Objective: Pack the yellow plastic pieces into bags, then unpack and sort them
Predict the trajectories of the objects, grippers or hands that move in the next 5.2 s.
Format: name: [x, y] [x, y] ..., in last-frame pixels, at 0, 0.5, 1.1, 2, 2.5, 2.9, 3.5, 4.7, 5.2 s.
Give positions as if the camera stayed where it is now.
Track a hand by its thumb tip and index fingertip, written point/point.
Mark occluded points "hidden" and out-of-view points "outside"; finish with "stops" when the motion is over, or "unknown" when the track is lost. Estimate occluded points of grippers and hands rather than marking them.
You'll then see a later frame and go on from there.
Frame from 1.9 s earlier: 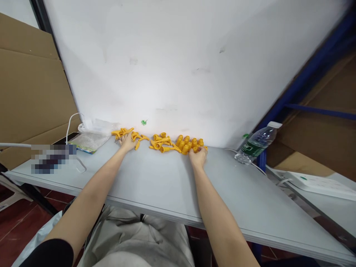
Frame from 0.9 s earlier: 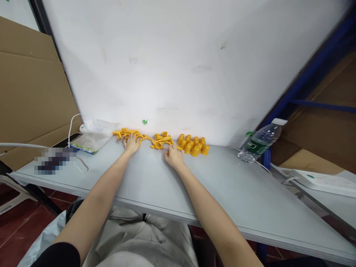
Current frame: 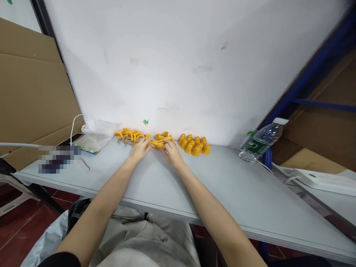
yellow T-handle corkscrew: [152, 143] [152, 146] [151, 148] [154, 149] [153, 152] [151, 149] [153, 146] [151, 152] [151, 148]
left hand: [150, 145]/[153, 140] [152, 148]/[154, 143] [151, 151]/[154, 146] [154, 151]/[156, 146] [156, 153]/[155, 151] [154, 153]/[154, 149] [153, 148]/[154, 148] [156, 153]/[153, 152] [152, 152]/[153, 147]

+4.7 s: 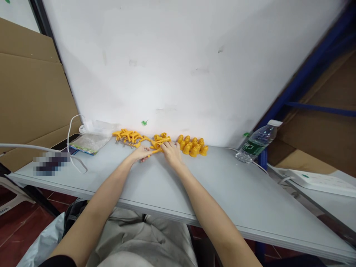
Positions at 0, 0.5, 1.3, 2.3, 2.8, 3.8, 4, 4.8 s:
yellow corkscrew cap: [160, 151] [159, 150] [205, 148] [203, 152] stops
yellow corkscrew cap: hidden hidden hidden hidden [161, 149] [172, 147] [166, 144] [160, 150]
yellow T-handle corkscrew: [149, 153] [149, 149] [141, 144] [133, 133] hidden hidden hidden hidden
yellow T-handle corkscrew: hidden hidden hidden hidden [153, 147] [153, 147] [155, 138] [150, 149]
left hand: [154, 154]/[151, 153] [150, 153]/[151, 148] [143, 141]/[143, 142] [136, 136]/[138, 132] [136, 142]/[138, 133] [139, 141]/[138, 134] [149, 145]/[150, 133] [150, 152]/[154, 145]
right hand: [164, 148]/[160, 147] [163, 151]/[158, 149] [203, 147]/[206, 144] [168, 148]/[166, 142] [158, 152]/[158, 147] [171, 145]/[170, 144] [166, 148]/[166, 150] [164, 152]/[158, 148]

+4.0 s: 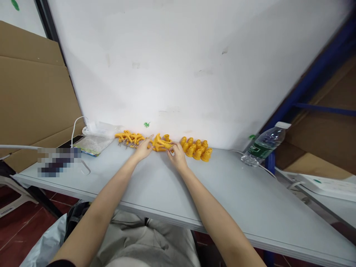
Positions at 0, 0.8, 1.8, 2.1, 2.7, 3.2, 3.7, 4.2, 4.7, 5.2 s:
yellow corkscrew cap: [169, 146] [162, 153] [164, 151] [162, 153] [162, 152] [160, 152] [160, 152] [162, 150] [186, 147] [191, 151]
yellow T-handle corkscrew: [157, 140] [152, 151] [153, 150] [151, 153] [152, 151] [149, 152] [149, 153] [152, 150] [148, 144] [137, 135]
left hand: [151, 147]/[152, 136] [152, 154]/[156, 147] [153, 152]/[154, 143] [155, 155]/[155, 148] [154, 154]/[155, 147] [156, 154]/[154, 147] [154, 153]/[155, 150] [155, 152]/[156, 144] [151, 144]/[150, 144] [142, 133]/[140, 135]
right hand: [168, 150]/[168, 152] [166, 155]/[160, 151] [167, 152]/[160, 147] [167, 150]/[163, 151] [166, 153]/[162, 152] [165, 152]/[161, 153] [164, 152]/[159, 152] [167, 152]/[161, 148] [182, 149]/[184, 145] [188, 153]/[189, 147]

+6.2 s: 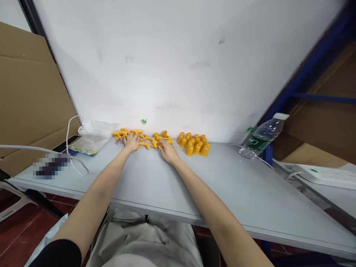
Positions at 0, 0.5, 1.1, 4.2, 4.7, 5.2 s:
yellow corkscrew cap: [161, 146] [163, 146] [162, 146] [180, 143] [180, 143] [183, 148]
left hand: [138, 138]/[139, 135] [150, 140]/[151, 135] [153, 145]/[156, 139] [69, 160]/[61, 155] [73, 156]/[64, 154] [97, 141]/[93, 140]
right hand: [160, 147]/[159, 140] [166, 145]/[161, 145] [166, 145]/[162, 143] [178, 144]/[174, 143] [177, 144]/[173, 143] [158, 153]/[157, 147]

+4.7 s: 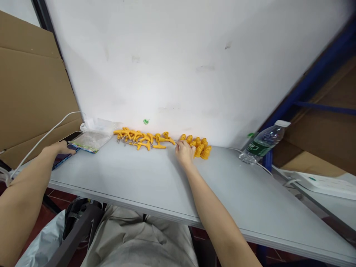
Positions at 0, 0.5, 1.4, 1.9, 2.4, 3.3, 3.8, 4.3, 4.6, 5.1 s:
yellow corkscrew cap: [171, 142] [171, 142] [169, 145] [170, 145] [165, 147] [177, 145] [178, 147] stops
yellow T-handle corkscrew: [161, 139] [161, 139] [162, 141] [167, 133] [156, 137] [148, 138] [139, 128] [130, 131] [134, 130] hidden
left hand: [74, 152]/[66, 149] [100, 138]/[95, 136] [162, 143]/[164, 140] [162, 146]/[168, 139] [154, 141]/[159, 135] [148, 141]/[147, 137] [138, 132]/[141, 127] [132, 135]/[136, 133] [140, 135]/[142, 133] [149, 148]/[152, 146]
right hand: [179, 145]/[174, 144] [159, 153]/[158, 147] [168, 144]/[164, 143] [165, 143]/[169, 134] [161, 145]/[161, 143] [176, 145]/[177, 142] [178, 147]/[177, 144] [178, 149]/[176, 142] [176, 148]/[174, 142] [160, 151]/[159, 146]

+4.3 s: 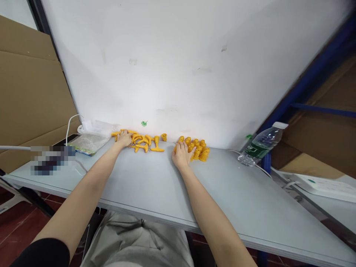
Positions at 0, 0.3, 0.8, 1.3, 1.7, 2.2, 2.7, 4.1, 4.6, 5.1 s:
yellow corkscrew cap: [156, 140] [156, 140] [156, 140] [161, 143] [159, 132] [159, 145] [159, 146] [180, 142] [177, 148] hidden
yellow corkscrew cap: [159, 150] [159, 150] [158, 151] [159, 153] [160, 145] hidden hidden [171, 147] stops
yellow T-handle corkscrew: hidden hidden hidden [154, 148] [151, 139] [147, 139] [146, 145] [136, 141] [136, 136] hidden
left hand: [130, 138]/[133, 135] [137, 137]/[140, 135] [147, 150]/[150, 148] [157, 149]/[158, 151] [151, 142]/[153, 140] [148, 144]/[152, 139] [147, 147]/[149, 140] [137, 143]/[138, 139] [139, 142]/[145, 139] [148, 144]/[149, 140]
right hand: [176, 151]/[174, 144] [174, 151]/[172, 144] [158, 153]/[157, 148] [159, 154]/[156, 154] [160, 148]/[157, 143] [161, 147]/[160, 143] [160, 149]/[158, 144] [177, 142]/[177, 139] [177, 150]/[175, 144] [170, 150]/[166, 149]

